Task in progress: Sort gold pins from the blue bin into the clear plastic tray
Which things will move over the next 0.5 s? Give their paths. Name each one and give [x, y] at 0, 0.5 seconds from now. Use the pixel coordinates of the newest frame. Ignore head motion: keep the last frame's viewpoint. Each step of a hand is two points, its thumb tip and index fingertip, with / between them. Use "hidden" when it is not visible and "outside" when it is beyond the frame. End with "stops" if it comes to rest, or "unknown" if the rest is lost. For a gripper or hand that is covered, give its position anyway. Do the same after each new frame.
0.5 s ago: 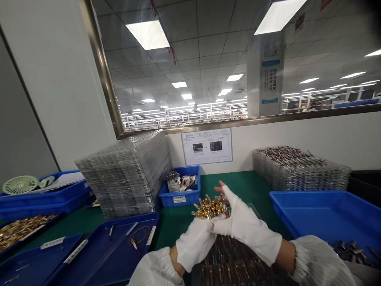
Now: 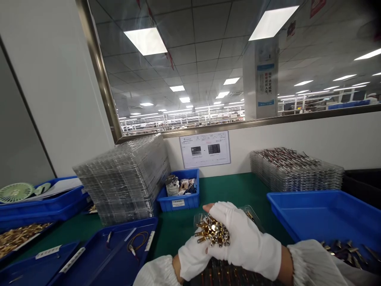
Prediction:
right hand: [213, 255]/[205, 208] [207, 247]/[205, 209]

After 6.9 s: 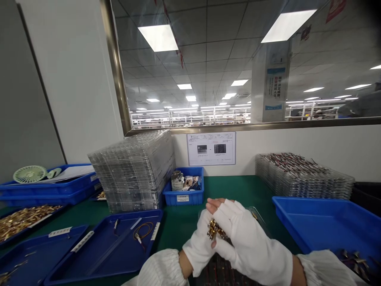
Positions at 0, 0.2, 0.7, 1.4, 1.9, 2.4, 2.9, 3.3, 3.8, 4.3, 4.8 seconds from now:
bunch of gold pins with wires: [217, 230] [219, 227] [219, 229] [219, 232] [219, 208] [221, 210] [226, 213] [226, 215] [228, 219] [230, 222] [231, 222]
left hand: [222, 224]/[225, 210] [223, 226]/[225, 209] [226, 224]/[231, 210] [231, 226]/[231, 222] [232, 217]/[235, 216] [235, 225]/[241, 223] [237, 229]/[245, 224] [240, 233]/[245, 227] [244, 239]/[249, 233] [246, 247]/[251, 239] [246, 247]/[252, 239]
right hand: [218, 250]/[211, 207] [219, 245]/[215, 204] [218, 250]/[211, 210] [217, 255]/[211, 228] [246, 183]/[225, 187] [230, 210]/[223, 196] [241, 188]/[224, 191] [233, 199]/[225, 195] [229, 207]/[224, 200] [231, 206]/[221, 200] [239, 193]/[221, 199]

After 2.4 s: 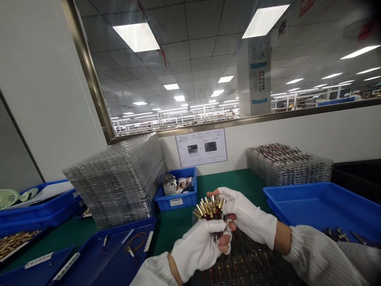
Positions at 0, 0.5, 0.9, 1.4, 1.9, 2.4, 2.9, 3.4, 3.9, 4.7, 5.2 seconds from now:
bunch of gold pins with wires: [211, 211] [216, 213] [217, 216] [218, 219] [220, 222] [222, 222] [222, 222] [221, 221] [220, 221] [220, 230] [201, 203]
left hand: [226, 224]/[231, 221] [228, 228]/[235, 222] [230, 232]/[236, 224] [235, 237]/[240, 230] [237, 246]/[243, 236] [238, 245]/[243, 235] [236, 243]/[242, 238] [236, 240]/[242, 238] [235, 237]/[241, 239] [211, 215]/[216, 200] [215, 204]/[213, 209]
right hand: [219, 210]/[212, 197] [229, 186]/[213, 191] [223, 198]/[215, 195] [219, 207]/[214, 200] [220, 206]/[211, 201] [227, 191]/[211, 200] [227, 190]/[209, 206] [228, 189]/[209, 204] [228, 189]/[209, 195] [223, 204]/[212, 201] [220, 200]/[216, 189]

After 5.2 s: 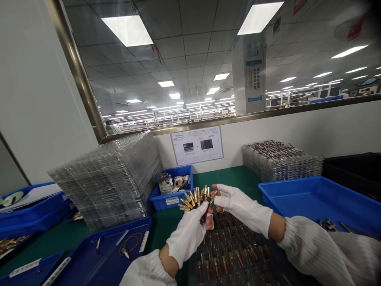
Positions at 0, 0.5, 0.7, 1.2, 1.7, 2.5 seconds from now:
bunch of gold pins with wires: [197, 201] [200, 202] [202, 203] [206, 206] [189, 196] [186, 194]
left hand: [211, 201]/[210, 207] [211, 204]/[214, 214] [212, 205]/[215, 218] [212, 211]/[209, 214] [204, 199]/[204, 199] [201, 198]/[201, 197]
right hand: [216, 198]/[212, 186] [212, 205]/[208, 188] [213, 205]/[209, 193] [216, 203]/[215, 202] [226, 190]/[222, 188] [210, 218]/[207, 212]

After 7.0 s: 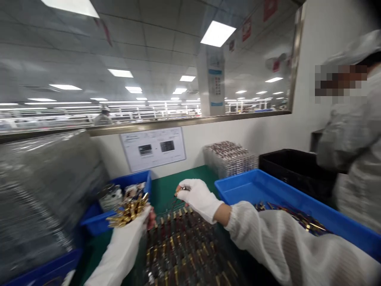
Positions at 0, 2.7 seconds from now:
bunch of gold pins with wires: [129, 211] [143, 214]
left hand: [152, 207]/[150, 208] [158, 211]/[156, 218]

